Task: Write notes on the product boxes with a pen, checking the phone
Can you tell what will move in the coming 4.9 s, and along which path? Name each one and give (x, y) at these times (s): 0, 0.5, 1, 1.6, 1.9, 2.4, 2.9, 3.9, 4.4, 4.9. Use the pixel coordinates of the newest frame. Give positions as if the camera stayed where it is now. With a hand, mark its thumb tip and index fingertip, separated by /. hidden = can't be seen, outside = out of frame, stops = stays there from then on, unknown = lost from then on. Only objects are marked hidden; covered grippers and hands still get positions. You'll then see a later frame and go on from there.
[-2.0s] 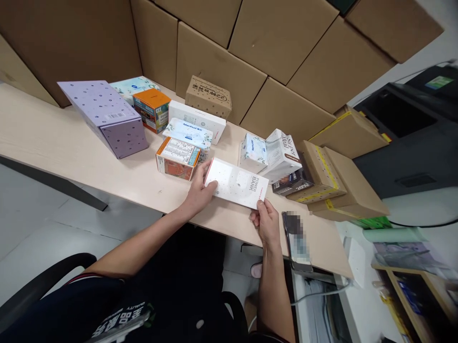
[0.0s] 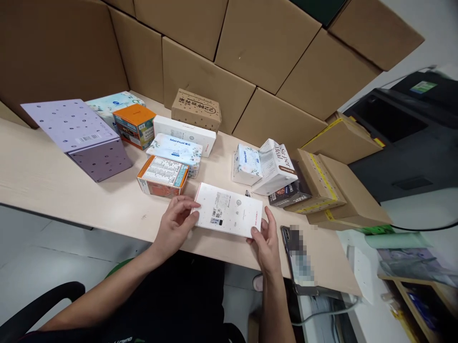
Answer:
white power bank box: (228, 211) (232, 213) (226, 219) (222, 221) (217, 222) stops
black pen: (248, 193) (248, 193) (248, 193) (248, 193) (269, 220) (253, 234) (245, 235) (256, 232) (251, 225) (251, 225)
smartphone in clear case: (298, 259) (298, 259) (298, 259) (298, 259) (298, 259) (298, 259) (298, 259) (298, 259) (295, 249) (294, 248)
left hand: (198, 211)/(199, 209) (201, 219)/(197, 192) (201, 224)/(204, 210) (178, 232)/(197, 214) (178, 231)/(197, 221) (227, 243)/(233, 237) stops
right hand: (253, 226)/(264, 207) (250, 230)/(255, 215) (253, 232)/(255, 211) (255, 214)/(255, 213) (265, 213)/(267, 214) (243, 218)/(243, 217) (240, 217)/(239, 224) (268, 224)/(262, 210) (283, 247)/(306, 239) (286, 252)/(308, 246)

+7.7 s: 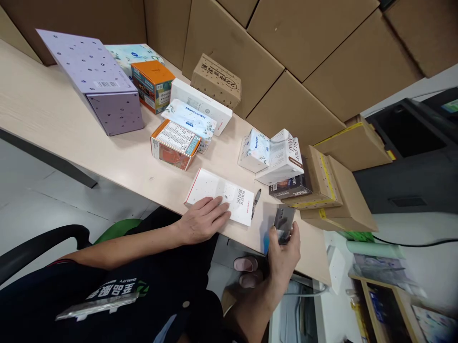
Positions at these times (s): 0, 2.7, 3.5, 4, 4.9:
small orange box: (175, 146) (182, 144) (227, 185) stops
left hand: (221, 218)/(228, 214) (196, 163)/(188, 138) (225, 208)/(223, 175) (207, 196)/(218, 168) (220, 196)/(215, 181)
right hand: (274, 228)/(293, 221) (334, 223)/(339, 201) unknown

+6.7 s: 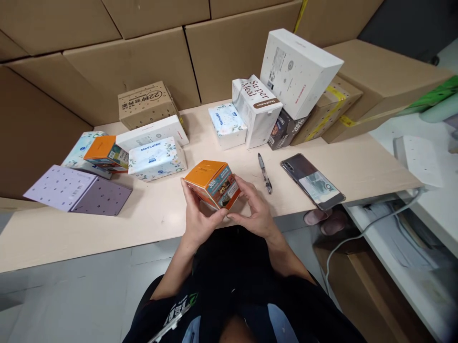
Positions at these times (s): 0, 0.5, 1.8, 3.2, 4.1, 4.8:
black pen: (265, 172) (265, 172) (265, 172) (261, 170) (262, 175) (239, 172)
small orange box: (213, 185) (220, 188) (218, 186) (219, 181) stops
left hand: (226, 211)/(184, 176) (208, 197)/(214, 182) (222, 205)/(202, 177) (227, 199)/(226, 187) stops
right hand: (227, 214)/(237, 178) (232, 208)/(236, 180) (258, 176)/(265, 159) (229, 169)/(233, 174) (256, 169)/(250, 161) (296, 188)/(318, 167)

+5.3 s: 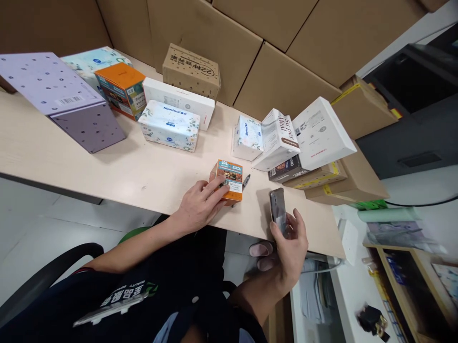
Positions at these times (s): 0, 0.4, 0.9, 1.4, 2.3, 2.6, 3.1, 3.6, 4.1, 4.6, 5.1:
smartphone in clear case: (279, 212) (257, 216) (235, 209) (233, 210) (293, 221) (286, 219) (287, 230) stops
small orange box: (228, 181) (228, 182) (219, 172) (218, 172) (226, 181) (226, 182) (227, 183) (256, 140) (262, 126) stops
floral Manhua tissue pack: (170, 126) (170, 126) (170, 126) (170, 126) (170, 126) (170, 126) (170, 126) (170, 126) (170, 126) (204, 164) (212, 161)
left hand: (224, 198)/(228, 187) (223, 199)/(229, 187) (218, 199)/(229, 190) (217, 198)/(231, 189) (224, 200)/(229, 188) (223, 200)/(230, 187) (209, 203)/(221, 182) (206, 195)/(216, 182) (168, 135)/(157, 114) (182, 157)/(175, 146) (186, 175)/(188, 156)
right hand: (274, 221)/(293, 209) (275, 212)/(244, 204) (252, 198)/(223, 194) (253, 198)/(219, 197) (294, 223)/(298, 209) (278, 222)/(297, 217) (237, 208)/(256, 188) (251, 154)/(272, 137) (222, 139)/(227, 131) (232, 158)/(225, 166) (232, 171)/(234, 164)

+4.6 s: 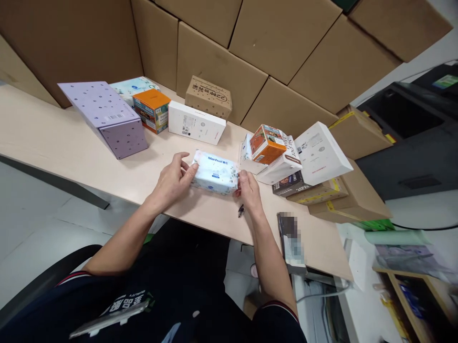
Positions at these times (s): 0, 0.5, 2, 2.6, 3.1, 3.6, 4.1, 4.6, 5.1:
black pen: (241, 209) (241, 209) (241, 209) (247, 202) (260, 193) (288, 195) (275, 203) stops
floral Manhua tissue pack: (215, 173) (223, 171) (225, 177) (216, 178) (221, 181) (226, 175) (224, 179) stops
left hand: (198, 166)/(191, 157) (199, 183)/(202, 166) (211, 187)/(211, 165) (217, 202)/(202, 163) (223, 205)/(218, 186) (223, 194)/(220, 171) (224, 197)/(227, 183) stops
right hand: (241, 170)/(234, 177) (241, 181)/(242, 176) (244, 180)/(247, 172) (248, 185)/(250, 184) (266, 184)/(262, 180) (286, 188)/(271, 183) (251, 185)/(247, 184) stops

